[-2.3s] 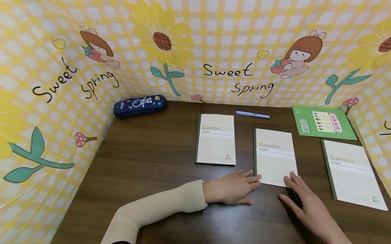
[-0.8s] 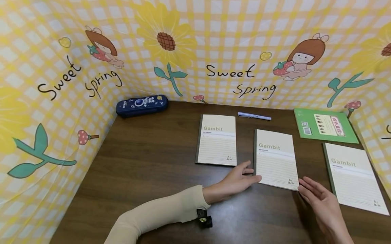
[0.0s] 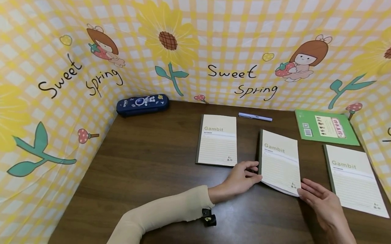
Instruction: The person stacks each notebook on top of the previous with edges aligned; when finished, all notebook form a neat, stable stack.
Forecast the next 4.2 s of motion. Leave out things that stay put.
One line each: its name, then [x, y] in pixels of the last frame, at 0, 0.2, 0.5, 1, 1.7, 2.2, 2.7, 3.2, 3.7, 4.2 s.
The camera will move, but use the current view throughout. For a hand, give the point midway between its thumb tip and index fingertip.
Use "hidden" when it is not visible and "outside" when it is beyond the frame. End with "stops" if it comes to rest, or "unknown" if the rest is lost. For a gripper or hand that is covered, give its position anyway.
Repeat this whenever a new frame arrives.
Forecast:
cream Gambit notebook: [279, 162] [279, 163] [279, 163] [268, 155] [247, 143] [231, 139] [221, 138] [218, 139] stops
left hand: [253, 170] [252, 171] [249, 171] [239, 167] [219, 158] [204, 156] [194, 153] [191, 153] stops
right hand: [291, 183] [291, 184] [289, 182] [278, 174] [258, 159] [242, 153] [231, 151] [228, 152] stops

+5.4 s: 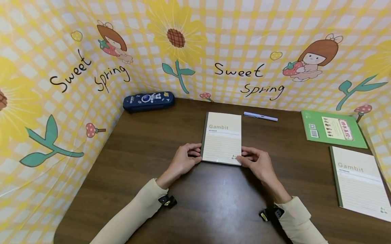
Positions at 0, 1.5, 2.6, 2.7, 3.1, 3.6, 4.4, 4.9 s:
cream Gambit notebook: [360, 182] [360, 182] [360, 179] [360, 179] [360, 180] [348, 181] [312, 174] [291, 167]
left hand: [196, 151] [267, 178] [328, 206] [329, 207] [330, 209] [316, 211] [281, 207] [263, 199]
right hand: [233, 152] [309, 186] [358, 204] [358, 205] [355, 207] [341, 209] [304, 203] [285, 199]

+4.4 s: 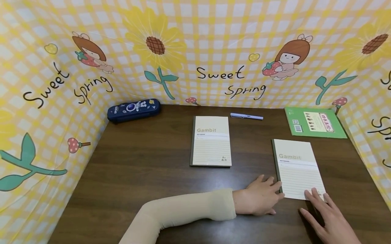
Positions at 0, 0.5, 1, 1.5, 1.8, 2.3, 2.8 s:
cream Gambit notebook: [298, 169] [279, 164] [270, 159] [270, 158] [270, 158] [270, 159] [274, 159]
left hand: [272, 204] [255, 198] [248, 191] [254, 176] [251, 168] [246, 164] [249, 165]
right hand: [294, 198] [275, 196] [267, 188] [271, 181] [281, 176] [284, 175] [289, 177]

